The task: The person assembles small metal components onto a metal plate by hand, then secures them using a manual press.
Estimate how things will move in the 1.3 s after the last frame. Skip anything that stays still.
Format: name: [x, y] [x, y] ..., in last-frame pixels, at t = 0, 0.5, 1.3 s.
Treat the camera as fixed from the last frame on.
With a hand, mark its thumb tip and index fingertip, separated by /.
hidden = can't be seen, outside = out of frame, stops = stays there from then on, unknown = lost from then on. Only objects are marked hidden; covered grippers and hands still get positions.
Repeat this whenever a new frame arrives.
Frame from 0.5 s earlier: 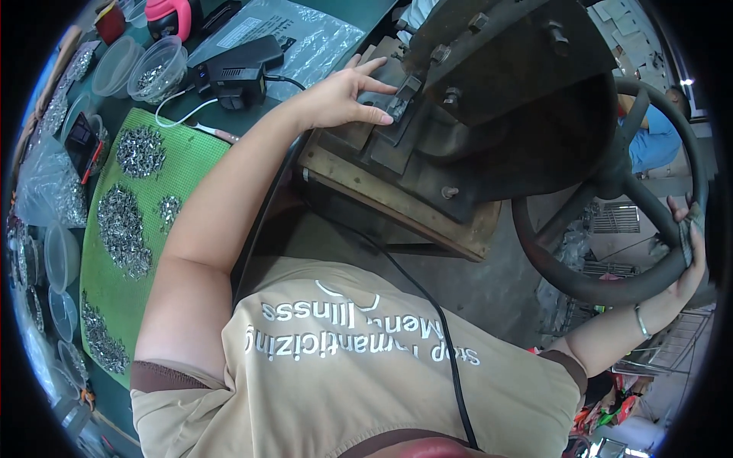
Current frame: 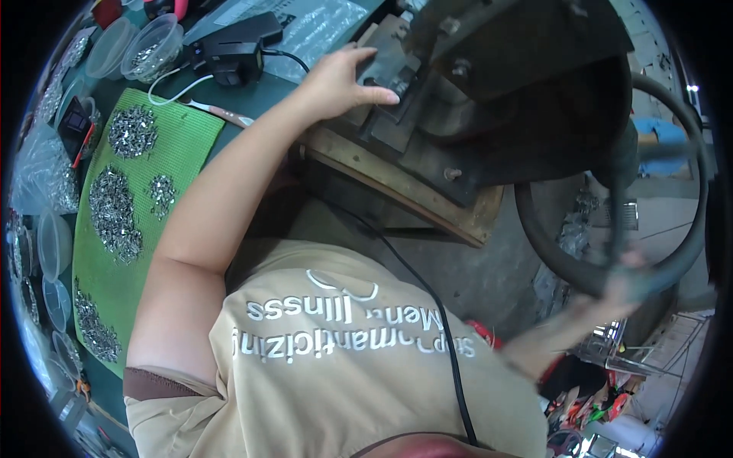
right hand: [622, 274]/[643, 254] [594, 263]/[618, 251] [658, 247]/[669, 250]

